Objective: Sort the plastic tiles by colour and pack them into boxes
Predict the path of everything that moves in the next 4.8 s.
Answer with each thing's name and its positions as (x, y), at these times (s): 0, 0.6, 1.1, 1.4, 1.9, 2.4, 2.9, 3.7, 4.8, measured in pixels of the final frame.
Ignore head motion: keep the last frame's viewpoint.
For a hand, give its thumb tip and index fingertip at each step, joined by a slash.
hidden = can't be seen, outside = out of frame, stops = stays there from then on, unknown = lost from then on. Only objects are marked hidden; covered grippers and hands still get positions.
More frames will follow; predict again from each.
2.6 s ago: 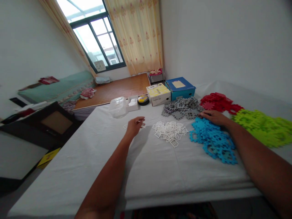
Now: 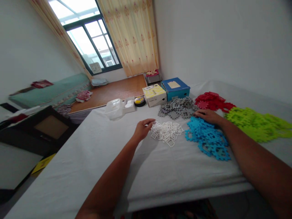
white cardboard box: (129, 106) (129, 106) (129, 106) (129, 106) (129, 106) (129, 106) (130, 117) (133, 140) (140, 136)
white box insert lid: (129, 103) (129, 103) (129, 103) (129, 103) (129, 103) (129, 103) (130, 115) (131, 137) (135, 116)
left hand: (152, 123)/(155, 121) (141, 122)/(142, 123) (141, 124)/(144, 125) (138, 128)/(142, 126) (137, 128)/(139, 126) (127, 127)/(129, 123) (117, 125)/(121, 121) (122, 127)/(125, 128) (124, 129)/(126, 128)
right hand: (195, 114)/(194, 117) (195, 114)/(194, 116) (197, 113)/(194, 115) (197, 110)/(193, 114) (175, 108)/(176, 109) (132, 115)/(129, 109) (134, 121)/(134, 121) (129, 152)/(132, 139) (136, 118)/(140, 112)

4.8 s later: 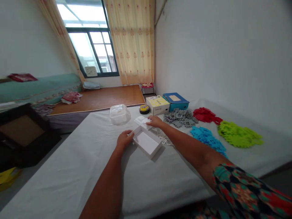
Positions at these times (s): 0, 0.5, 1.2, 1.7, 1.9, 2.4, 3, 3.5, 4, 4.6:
white cardboard box: (146, 142) (140, 147) (137, 148) (139, 147) (140, 147) (140, 147) (141, 147) (142, 147) (145, 146) (147, 148)
bunch of blue plastic tiles: (212, 142) (212, 142) (212, 142) (212, 142) (207, 137) (208, 137) (212, 136) (210, 127) (194, 118) (143, 143)
left hand: (134, 133)/(135, 133) (134, 132)/(133, 132) (134, 131)/(132, 132) (135, 131)/(133, 132) (136, 131)/(134, 132) (135, 131)/(134, 132) (135, 131)/(134, 132) (136, 131)/(135, 133) (135, 132)/(136, 134) (134, 131)/(134, 139)
right hand: (146, 124)/(148, 119) (181, 135)/(177, 130) (227, 141)/(233, 129) (204, 145)/(204, 133) (204, 144)/(205, 133) (210, 142)/(208, 135) (211, 137)/(211, 131) (207, 128)/(207, 123) (190, 122)/(190, 116) (138, 145)/(138, 134)

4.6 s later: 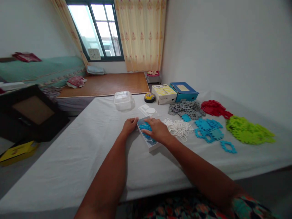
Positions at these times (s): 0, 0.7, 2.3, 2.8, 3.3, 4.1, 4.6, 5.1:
bunch of blue plastic tiles: (209, 127) (209, 127) hidden (211, 115) (203, 106) (150, 132) (148, 129) (153, 131)
left hand: (138, 119)/(137, 126) (139, 119)/(136, 126) (139, 118)/(137, 126) (139, 118)/(137, 125) (139, 118)/(137, 126) (139, 117)/(140, 124) (140, 118)/(141, 117) (141, 118)/(142, 117)
right hand: (142, 131)/(142, 122) (185, 118)/(185, 116) unknown

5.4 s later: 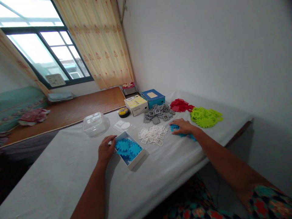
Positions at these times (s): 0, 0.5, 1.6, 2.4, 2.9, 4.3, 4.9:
bunch of blue plastic tiles: (178, 130) (175, 127) (173, 127) (138, 128) (127, 147) stops
bunch of blue plastic tiles: hidden hidden hidden (176, 134) (176, 134) (172, 126) (157, 132)
right hand: (173, 133)/(170, 124) (175, 130)/(172, 123) (175, 125)/(172, 122) (131, 128)/(132, 126) (125, 141)/(121, 137) (172, 130)/(170, 124) (155, 133)/(157, 129)

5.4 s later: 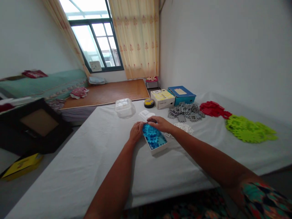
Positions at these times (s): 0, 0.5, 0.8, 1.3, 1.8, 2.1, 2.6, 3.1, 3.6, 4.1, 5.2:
bunch of blue plastic tiles: (151, 130) (148, 135) (152, 128) (154, 135) (155, 132) (155, 132) (156, 136) stops
blue square frame tile: hidden (147, 139) (152, 126) (147, 152) (146, 151) (146, 144) (159, 139) hidden hidden hidden hidden
left hand: (142, 123)/(147, 124) (141, 125)/(145, 120) (143, 124)/(146, 122) (149, 125)/(151, 123) (144, 122)/(148, 123) (148, 131)/(148, 132) (149, 137)/(151, 134) (150, 125)/(151, 128) (148, 123)/(150, 121) (144, 121)/(150, 123) (147, 125)/(150, 125)
right hand: (149, 124)/(147, 122) (149, 145)/(143, 135) (154, 129)/(150, 125) (156, 145)/(151, 136) (147, 158)/(148, 157) (151, 150)/(148, 149) (160, 145)/(154, 136) (161, 145)/(155, 136) (162, 142)/(157, 135) (159, 126)/(155, 125) (153, 130)/(152, 122)

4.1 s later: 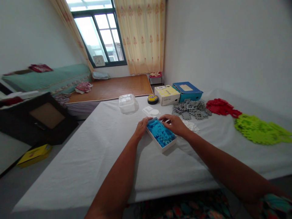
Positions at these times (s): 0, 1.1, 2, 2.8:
white box insert lid: (152, 111) (152, 111) (149, 112) (159, 133)
left hand: (148, 117)/(153, 119) (151, 121)/(154, 122) (139, 117)/(143, 117) (142, 118)/(146, 118)
right hand: (163, 124)/(159, 122) (157, 127)/(155, 118) (152, 116)/(152, 110) (160, 136)/(160, 127)

